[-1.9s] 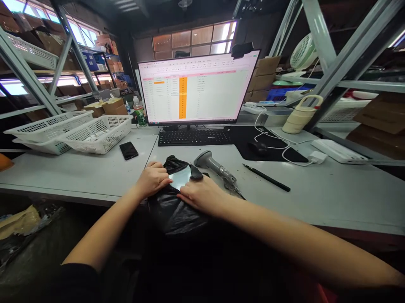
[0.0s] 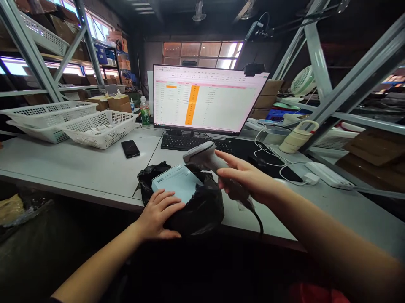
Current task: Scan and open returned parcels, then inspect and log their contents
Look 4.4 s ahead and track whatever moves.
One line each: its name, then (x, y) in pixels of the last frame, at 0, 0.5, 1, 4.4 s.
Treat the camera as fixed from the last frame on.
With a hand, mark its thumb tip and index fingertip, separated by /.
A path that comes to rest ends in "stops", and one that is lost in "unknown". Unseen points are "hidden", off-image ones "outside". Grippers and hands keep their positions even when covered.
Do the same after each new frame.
light blue box: (177, 183) (177, 183) (177, 183) (189, 180)
grey barcode scanner: (215, 164) (228, 177) stops
left hand: (182, 238)/(183, 205) (166, 216)/(168, 194) (164, 216)/(169, 198) (122, 178)/(116, 154)
right hand: (214, 172)/(210, 152) (228, 162)/(223, 162) (215, 155)/(212, 150) (203, 177)/(210, 167)

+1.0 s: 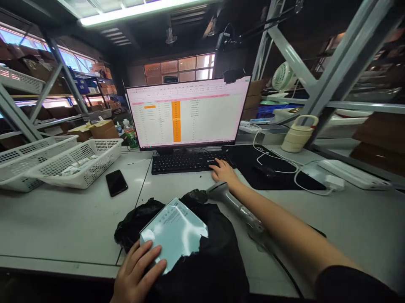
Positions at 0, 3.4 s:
light blue box: (174, 234) (187, 217)
left hand: (157, 300)/(162, 261) (87, 249)/(81, 210)
right hand: (213, 172)/(208, 167) (202, 224)/(210, 200)

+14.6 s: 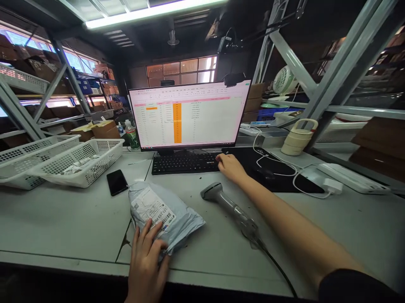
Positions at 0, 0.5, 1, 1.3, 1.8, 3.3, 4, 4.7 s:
black utility knife: hidden (265, 209) (279, 204) (207, 211) (202, 210) (189, 225) (225, 217) (264, 202)
grey plastic mailer bag: (163, 215) (147, 212) (166, 225) (170, 226) (175, 231) (166, 250) (158, 256) (154, 262)
left hand: (161, 248)/(165, 251) (123, 239)/(122, 243) (126, 228)/(129, 220) (139, 231)/(136, 210) (148, 218)/(153, 215) (161, 226)/(162, 229) (159, 219)/(156, 232) (157, 235)/(145, 248)
right hand: (220, 163)/(216, 159) (269, 209)/(263, 200) (265, 194)/(260, 187) (204, 216)/(196, 204) (191, 217)/(193, 218) (178, 229)/(180, 230) (186, 224)/(178, 225) (260, 201)/(258, 197)

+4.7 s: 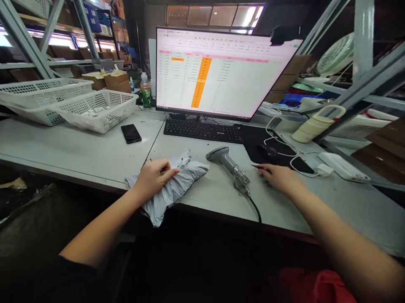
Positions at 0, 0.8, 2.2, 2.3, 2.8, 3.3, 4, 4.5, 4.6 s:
black utility knife: (263, 168) (275, 182) stops
grey plastic mailer bag: (171, 183) (184, 189) (195, 194) (193, 195) (170, 200) (139, 144) (180, 132) (180, 132) hidden
white and yellow product pouch: hidden (186, 188) (181, 186) (182, 186) (178, 176) (205, 142) (199, 172) (183, 181) (177, 170)
left hand: (175, 167)/(164, 175) (165, 160)/(158, 168) (170, 225)/(165, 204) (173, 221)/(166, 205) (158, 186)/(146, 191) (130, 146)/(125, 134) (187, 181)/(179, 147) (175, 176)/(165, 154) (166, 170)/(150, 146)
right hand: (260, 167)/(259, 165) (201, 206)/(208, 216) (199, 194)/(187, 189) (187, 198)/(171, 191) (195, 170)/(187, 167) (238, 135)/(234, 132) (215, 146)/(201, 147) (215, 154)/(207, 149) (241, 152)/(241, 131)

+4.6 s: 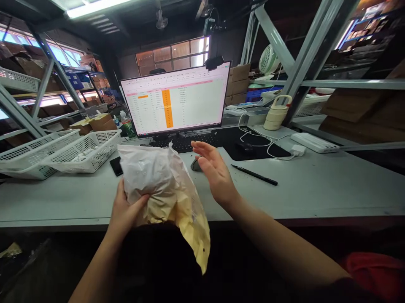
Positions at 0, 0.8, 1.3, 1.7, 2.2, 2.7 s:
grey barcode scanner: (196, 166) (206, 169) (205, 175) (199, 186) (194, 186) (192, 189)
white and yellow product pouch: (161, 189) (147, 181) (121, 176) (114, 179) (112, 177) (132, 186)
left hand: (148, 193)/(130, 175) (118, 195)/(109, 189) (116, 200)/(84, 193) (112, 201)/(78, 197) (108, 205)/(75, 200) (110, 203)/(99, 198)
right hand: (194, 163)/(192, 145) (201, 171)/(207, 151) (201, 179)/(201, 160) (199, 196)/(199, 167) (196, 201)/(194, 170) (196, 199)/(188, 179)

